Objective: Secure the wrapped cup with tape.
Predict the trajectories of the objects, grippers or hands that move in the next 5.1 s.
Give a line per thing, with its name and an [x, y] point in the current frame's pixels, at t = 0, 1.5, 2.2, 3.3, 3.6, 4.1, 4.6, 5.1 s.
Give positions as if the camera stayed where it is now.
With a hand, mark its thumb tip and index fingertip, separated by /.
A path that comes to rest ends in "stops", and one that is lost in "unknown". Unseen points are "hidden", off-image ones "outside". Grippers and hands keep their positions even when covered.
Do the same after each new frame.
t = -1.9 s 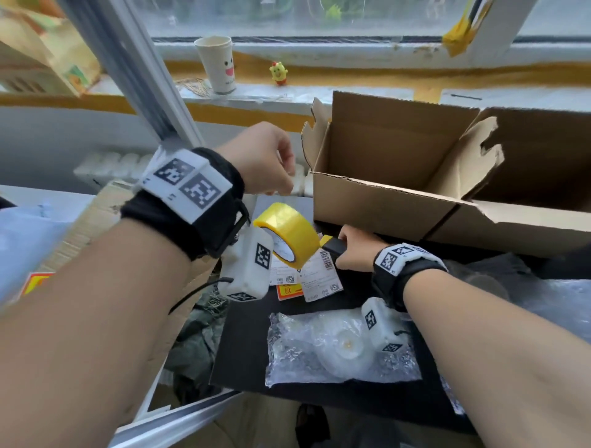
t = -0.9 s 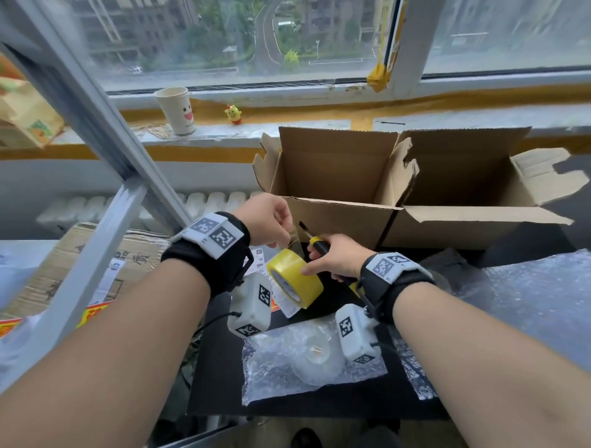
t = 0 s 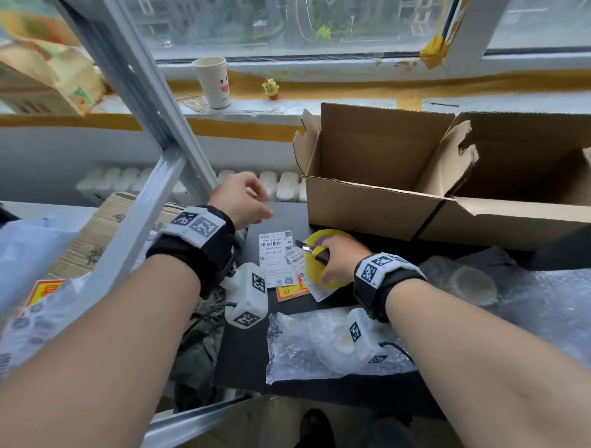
yellow tape roll: [323, 257] [336, 267] stops
black and yellow utility knife: [323, 255] [360, 275] stops
piece of clear tape: hidden [541, 268] [526, 300] [524, 275] [490, 280] [463, 273] [460, 270] [470, 271]
bubble-wrapped cup: [472, 282] [472, 282] [460, 293] [452, 287] [437, 288] [428, 294] [420, 293] [419, 289]
left hand: [270, 212]/[264, 200] [445, 268]/[455, 266] [506, 366]/[474, 328] [481, 287]/[474, 286] [465, 276]/[456, 272] [467, 280]/[461, 280] [466, 278]/[449, 267] [456, 279]/[453, 271]
right hand: [320, 282]/[318, 260] [552, 278]/[563, 273] [530, 307]/[536, 304] [532, 279]/[543, 281] [495, 278]/[503, 279] [457, 280]/[474, 274] [453, 282]/[468, 276] [466, 280]/[480, 257]

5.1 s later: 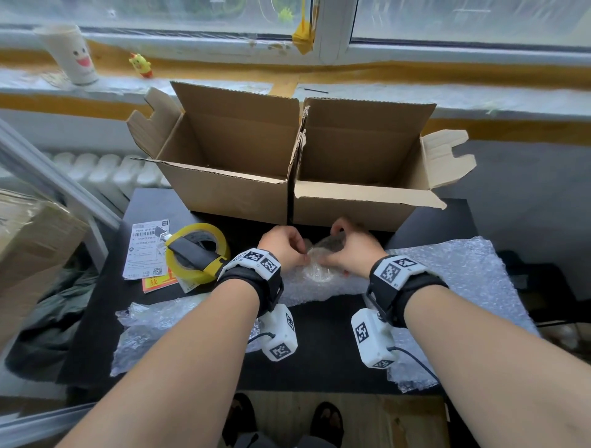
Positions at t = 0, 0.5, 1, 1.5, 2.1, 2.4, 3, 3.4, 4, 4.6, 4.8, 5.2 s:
piece of clear tape: [319, 251] [316, 245] [313, 238] [296, 249] [224, 247] [222, 249] [213, 258] [184, 258] hidden hidden hidden hidden
bubble-wrapped cup: [319, 272] [321, 268] [303, 268] stops
left hand: [308, 260]/[304, 252] [309, 254]/[309, 242] [302, 251]/[310, 231] [296, 262]/[301, 235] [218, 244]/[210, 237] [200, 252]/[195, 247] [214, 253]/[207, 255] [175, 264]/[193, 255] [212, 245]/[213, 241] [224, 235]/[226, 240] stops
right hand: [314, 260]/[331, 238] [345, 252]/[341, 258] [317, 243]/[315, 242] [295, 252]/[298, 249] [234, 249]/[234, 249] [233, 255]/[236, 253] [212, 262]/[224, 254] [182, 261]/[192, 255] [236, 246]/[246, 238] [244, 231]/[246, 221] [239, 216]/[250, 227] [249, 228]/[258, 222]

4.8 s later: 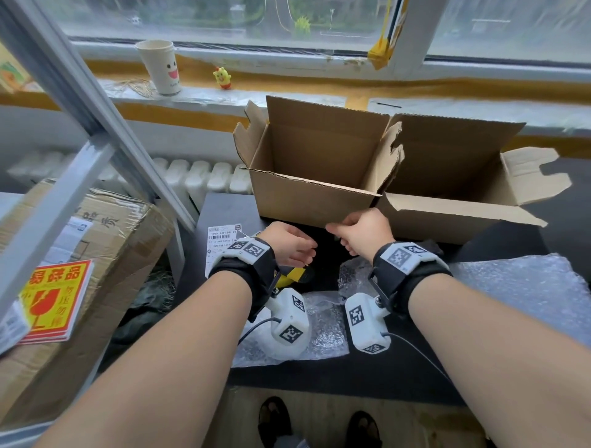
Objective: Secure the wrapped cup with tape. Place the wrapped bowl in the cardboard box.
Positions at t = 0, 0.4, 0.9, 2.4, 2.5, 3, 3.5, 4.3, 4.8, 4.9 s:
bubble-wrapped cup: [358, 275] [358, 275] [358, 275] [358, 275] [358, 275] [358, 275] [358, 275] [358, 275] [382, 279] [382, 279]
left hand: [314, 242]/[315, 246] [315, 245]/[315, 246] [310, 245]/[315, 246] [308, 240]/[312, 242] [312, 236]/[312, 241] [322, 238]/[323, 245] [339, 243]/[342, 246] [353, 241]/[342, 252] [386, 277]/[362, 270] [386, 277]/[368, 271]
right hand: [328, 225]/[338, 235] [334, 237]/[345, 231] [332, 232]/[335, 234] [339, 219]/[347, 226] [344, 215]/[345, 223] [361, 236]/[351, 223] [374, 206]/[366, 211] [397, 235]/[389, 229] [402, 260]/[410, 264] [401, 264]/[412, 265]

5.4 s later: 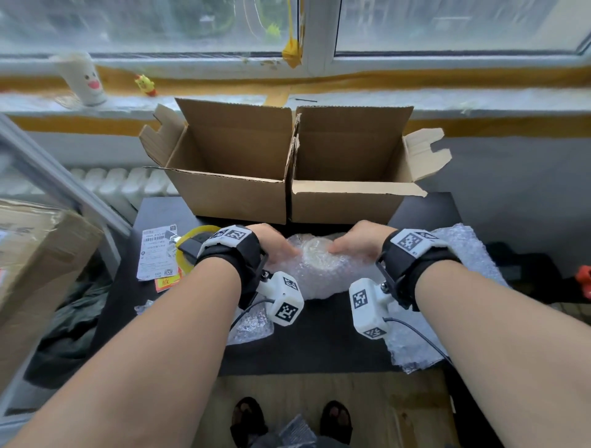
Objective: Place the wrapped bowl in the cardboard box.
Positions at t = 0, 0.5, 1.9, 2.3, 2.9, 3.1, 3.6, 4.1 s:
bubble-wrapped cup: [319, 261] [316, 211] hidden [346, 173] hidden hidden hidden hidden
bubble-wrapped white bowl: [242, 325] [242, 325] [242, 325] [242, 325] [242, 325] [242, 325] [242, 325] [178, 328]
left hand: [303, 253]/[288, 257] [293, 204]/[269, 202] unknown
right hand: [326, 251]/[344, 252] [340, 188]/[358, 190] unknown

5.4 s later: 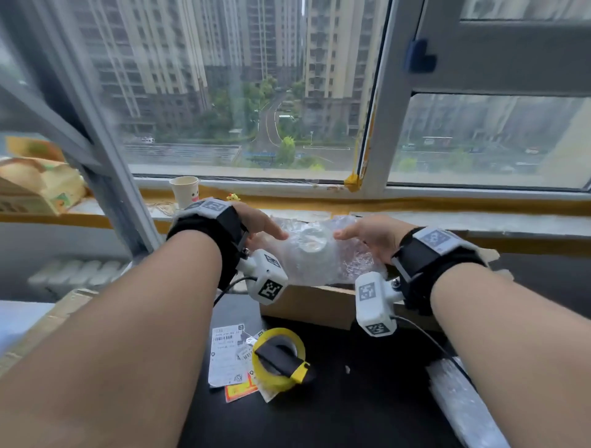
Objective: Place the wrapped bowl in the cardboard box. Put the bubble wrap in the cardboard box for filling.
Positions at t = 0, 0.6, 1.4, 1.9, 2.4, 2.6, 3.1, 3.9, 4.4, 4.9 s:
bubble-wrapped white bowl: [313, 252] [318, 267] [316, 274] stops
bubble wrap sheet: [466, 406] [466, 406] [466, 406] [466, 406] [466, 406] [466, 406] [466, 406] [522, 393] [533, 303] [484, 269]
left hand: [285, 236]/[261, 242] [297, 256]/[292, 258] unknown
right hand: [337, 238]/[344, 236] [336, 254]/[337, 255] [329, 262]/[328, 268] [366, 238]/[361, 236] [511, 279]/[504, 280] [549, 315]/[546, 317] [505, 388]/[498, 367] [526, 349]/[495, 317] [559, 281]/[557, 284] [511, 264]/[506, 216]

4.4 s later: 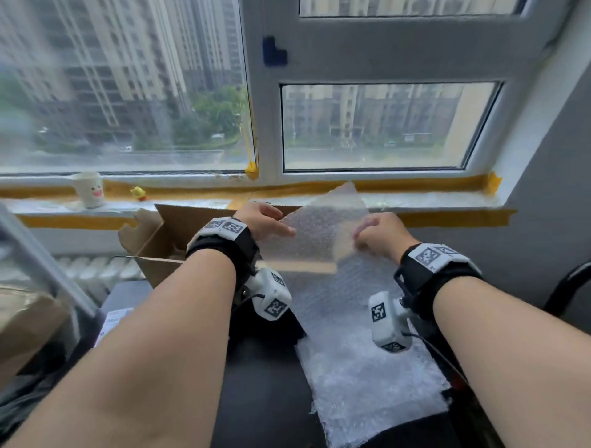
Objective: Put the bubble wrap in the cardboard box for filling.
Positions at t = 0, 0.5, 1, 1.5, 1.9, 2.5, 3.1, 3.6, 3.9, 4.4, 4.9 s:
bubble wrap sheet: [328, 259] [298, 236] [286, 214] [276, 205] [278, 219] [290, 211] [323, 246] [279, 267] [272, 276] [271, 281] [271, 276]
left hand: [297, 230]/[284, 216] [251, 221]/[255, 182] [250, 208]/[242, 197] [226, 203]/[233, 194] [224, 185]/[228, 196] [260, 188]/[263, 195] [256, 213]/[265, 211] [240, 227]/[256, 215] [241, 231]/[252, 217] stops
right hand: [362, 240]/[354, 241] [322, 228]/[327, 188] [308, 197]/[310, 194] [286, 204]/[287, 201] [296, 197]/[282, 207] [277, 208]/[275, 189] [307, 230]/[317, 225] [256, 245]/[269, 242] [260, 256]/[265, 256] [253, 263]/[263, 263] [258, 257]/[264, 257]

